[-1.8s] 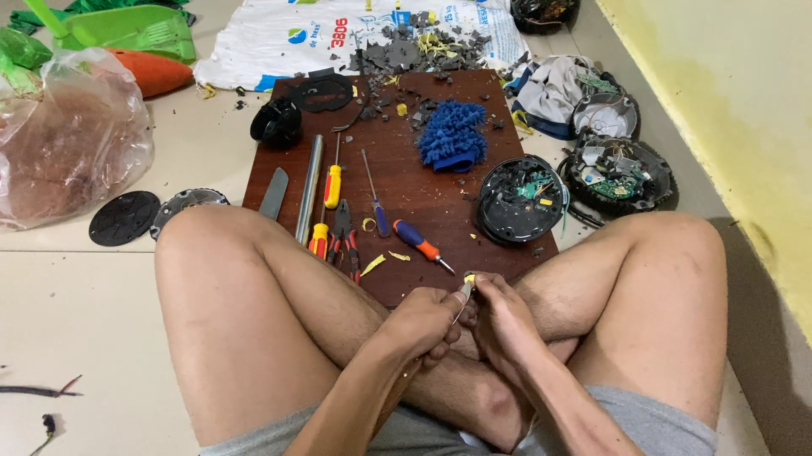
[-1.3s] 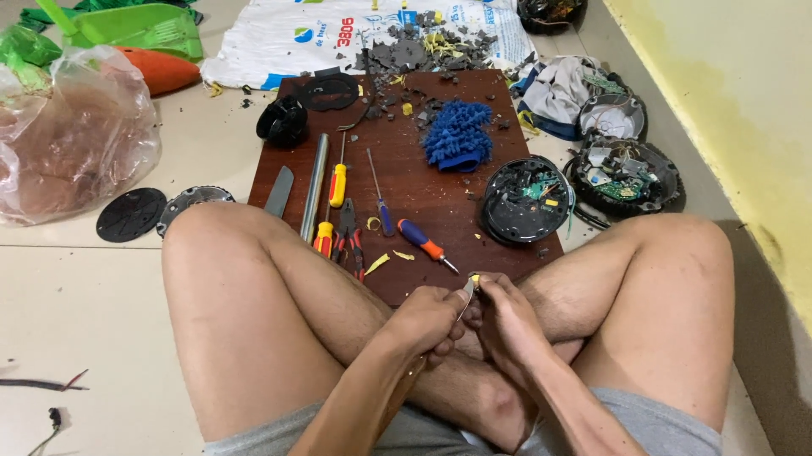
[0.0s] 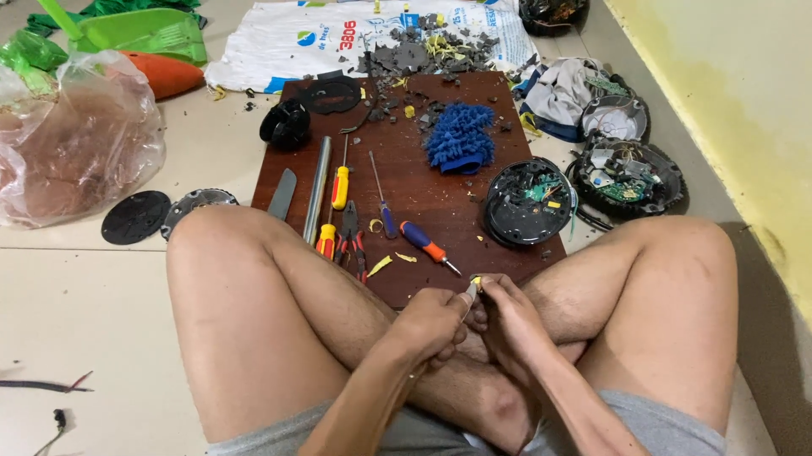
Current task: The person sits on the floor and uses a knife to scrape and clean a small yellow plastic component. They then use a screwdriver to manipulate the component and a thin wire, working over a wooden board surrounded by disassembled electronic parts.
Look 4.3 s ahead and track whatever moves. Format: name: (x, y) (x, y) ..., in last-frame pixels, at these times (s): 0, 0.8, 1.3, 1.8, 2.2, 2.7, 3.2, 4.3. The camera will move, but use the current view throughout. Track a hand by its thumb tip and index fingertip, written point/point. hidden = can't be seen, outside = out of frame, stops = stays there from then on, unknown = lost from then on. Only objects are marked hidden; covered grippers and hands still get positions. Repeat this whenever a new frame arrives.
wooden-handled knife: (462, 310) (458, 291) (455, 264) (457, 298) (458, 297) (455, 292) (456, 292) hidden
left hand: (467, 299)/(475, 316) (462, 283)/(469, 301) (454, 270)/(457, 277) (463, 301)/(457, 271) (464, 297)/(465, 269) (458, 294)/(462, 271) (463, 299)/(458, 275) (456, 293)/(461, 272)
right hand: (480, 278)/(480, 282) (469, 291)/(460, 294) (481, 276)/(479, 281) (483, 275)/(477, 266) (481, 276)/(475, 269) (472, 280)/(470, 272) (474, 277)/(470, 264) (471, 279)/(468, 272)

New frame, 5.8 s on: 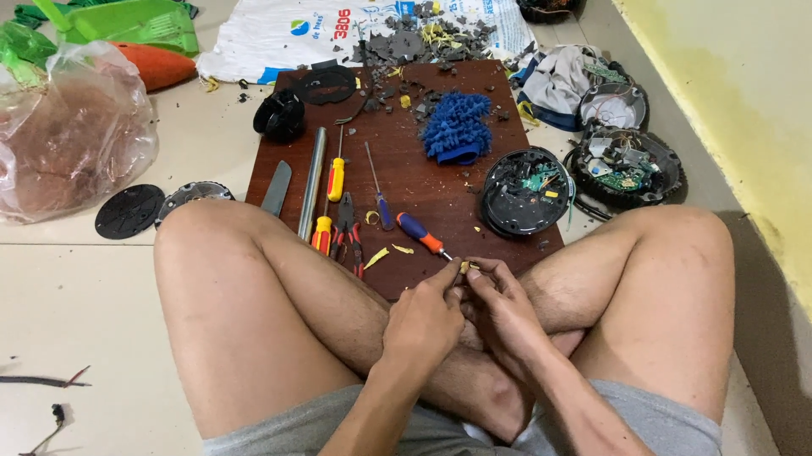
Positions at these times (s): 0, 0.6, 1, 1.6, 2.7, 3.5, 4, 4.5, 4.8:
wooden-handled knife: hidden (437, 261) (446, 262) (450, 263) (401, 326) (400, 324) (401, 320) (403, 315) (406, 313)
yellow tape strip: hidden hidden hidden hidden (461, 275) (456, 268) (453, 265) (449, 260) (448, 259)
left hand: (454, 291)/(457, 262) (439, 266)/(435, 250) (449, 278)/(448, 271) (456, 277)/(448, 287) (449, 275)/(449, 276) (442, 265)/(445, 264) (433, 258)/(436, 255) (427, 253)/(431, 250) (424, 250)/(428, 250)
right hand: (468, 269)/(465, 259) (464, 273)/(460, 260) (465, 274)/(458, 266) (465, 276)/(451, 271) (480, 266)/(468, 268) (477, 271)/(456, 262) (483, 276)/(467, 256) (475, 275)/(472, 260) (480, 272)/(475, 257)

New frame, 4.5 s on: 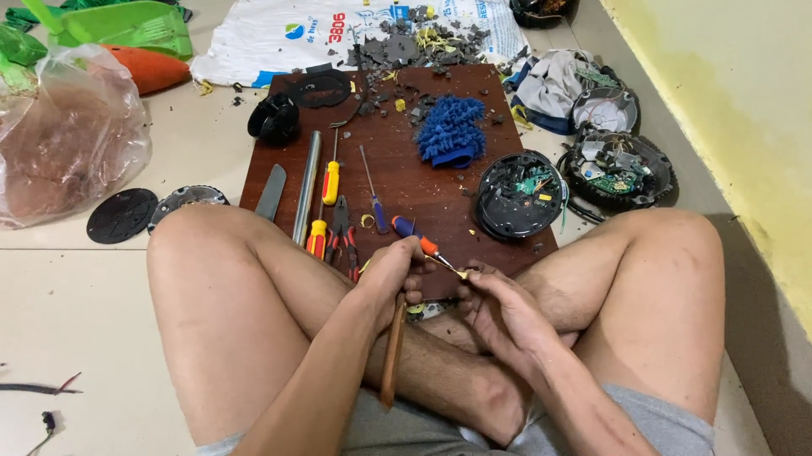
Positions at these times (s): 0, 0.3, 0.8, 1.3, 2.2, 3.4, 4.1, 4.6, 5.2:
wooden-handled knife: (398, 319) (401, 317) (400, 328) (403, 323) (409, 321) (409, 327) (418, 329) (400, 284) (406, 323)
yellow tape strip: (444, 263) (444, 262) (458, 258) (450, 261) (443, 264) (441, 261) (435, 270) (402, 249) (427, 234)
left hand: (422, 257)/(427, 254) (419, 253)/(423, 253) (466, 269)/(452, 267) (446, 270)/(441, 264) (439, 268)/(435, 261) (456, 271)/(440, 274) (427, 265)/(427, 268) (400, 223)/(388, 239) (453, 267)/(447, 264)
right hand: (470, 278)/(467, 263) (475, 275)/(470, 260) (467, 276)/(465, 261) (468, 278)/(467, 265) (462, 282)/(466, 259) (456, 279)/(460, 265) (456, 280)/(460, 273) (459, 281)/(465, 260) (452, 273)/(457, 255)

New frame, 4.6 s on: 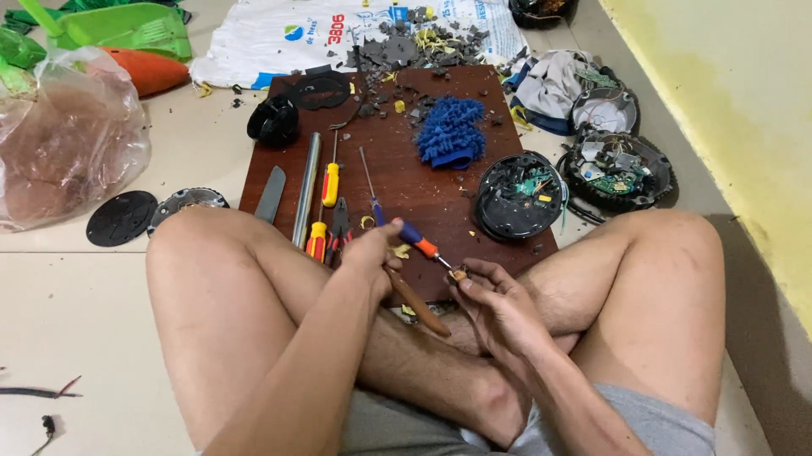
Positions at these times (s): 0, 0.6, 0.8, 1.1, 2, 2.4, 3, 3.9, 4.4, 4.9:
wooden-handled knife: (400, 285) (405, 325) (407, 324) (407, 326) (407, 327) (409, 321) (412, 324) (409, 291) (398, 304) (369, 300)
small yellow-taped coil component: (457, 275) (453, 272) (448, 266) (445, 266) (450, 264) (449, 260) (453, 268) (440, 223) (431, 235) (425, 238)
yellow tape strip: (401, 251) (421, 235) stops
thin copper wire: hidden hidden hidden hidden hidden hidden (469, 253) (476, 231) hidden hidden
left hand: (399, 224)/(388, 240) (452, 268)/(447, 265) (444, 258)/(442, 268) (441, 254)/(439, 265) (449, 257)/(444, 266) (445, 255)/(442, 260) (458, 269)/(451, 262) (435, 214)/(436, 224) (428, 228)/(425, 232) (428, 235)/(414, 231)
right hand: (459, 282)/(464, 261) (451, 274)/(456, 256) (459, 271)/(466, 259) (455, 274)/(458, 264) (452, 268)/(454, 273) (462, 259)/(457, 266) (482, 245)/(479, 252) (516, 214)/(511, 225) (457, 236)/(453, 230) (441, 252)/(436, 260)

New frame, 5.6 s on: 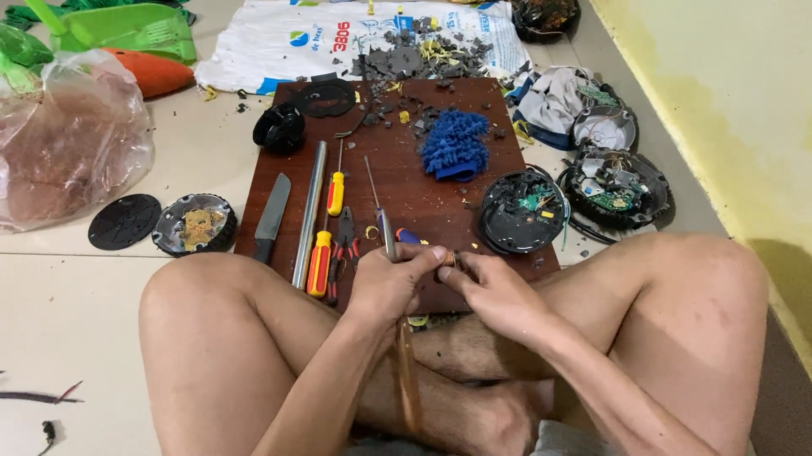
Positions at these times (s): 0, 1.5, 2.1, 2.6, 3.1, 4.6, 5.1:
wooden-handled knife: (402, 324) (384, 317) (382, 339) (386, 335) (379, 340) (384, 332) (370, 321)
small yellow-taped coil component: (448, 258) (414, 247) (438, 278) (432, 268) (431, 284) (421, 267) (399, 253)
thin copper wire: (457, 262) (453, 260) (451, 274) (462, 253) (473, 250) (435, 276) (457, 260)
left hand: (444, 250)/(436, 253) (415, 236)/(410, 245) (434, 280)/(427, 275) (438, 264)/(432, 264) (433, 278)/(426, 284) (419, 270)/(408, 265) (401, 254)/(393, 253)
right hand: (441, 268)/(438, 273) (481, 275)/(489, 272) (449, 269)/(439, 264) (483, 250)/(477, 251) (498, 236)/(493, 241) (451, 274)/(441, 287) (461, 258)/(458, 264)

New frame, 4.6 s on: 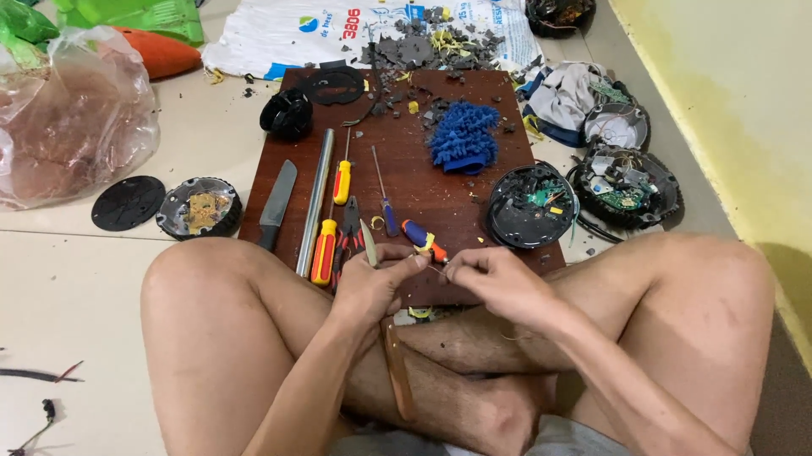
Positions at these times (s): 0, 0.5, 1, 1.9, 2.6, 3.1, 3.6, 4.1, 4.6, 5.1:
wooden-handled knife: (387, 323) (374, 312) (374, 296) (388, 312) (382, 285) (408, 297) (400, 289) (373, 276) (411, 282) (381, 277)
small yellow-taped coil component: (426, 260) (405, 244) (401, 227) (444, 254) (410, 218) (454, 227) (432, 221) (407, 207) (449, 211) (419, 214)
thin copper wire: (440, 269) (463, 253) (468, 219) (466, 265) (485, 222) (484, 246) (480, 250) (490, 230) (469, 238) (483, 248)
left hand: (424, 262)/(413, 257) (407, 245)/(398, 244) (404, 224)/(395, 230) (442, 255)/(438, 250) (413, 217)/(403, 223) (454, 232)/(446, 233) (439, 222)/(425, 228) (413, 218)/(408, 212) (452, 212)/(444, 224) (428, 221)/(416, 216)
right hand: (456, 267)/(445, 280) (467, 251)/(464, 257) (499, 215)/(501, 226) (463, 233)/(459, 241) (507, 210)/(503, 218) (487, 268)/(486, 214) (491, 228)/(481, 234) (528, 200)/(521, 208) (452, 243)/(458, 209) (495, 221)/(493, 230)

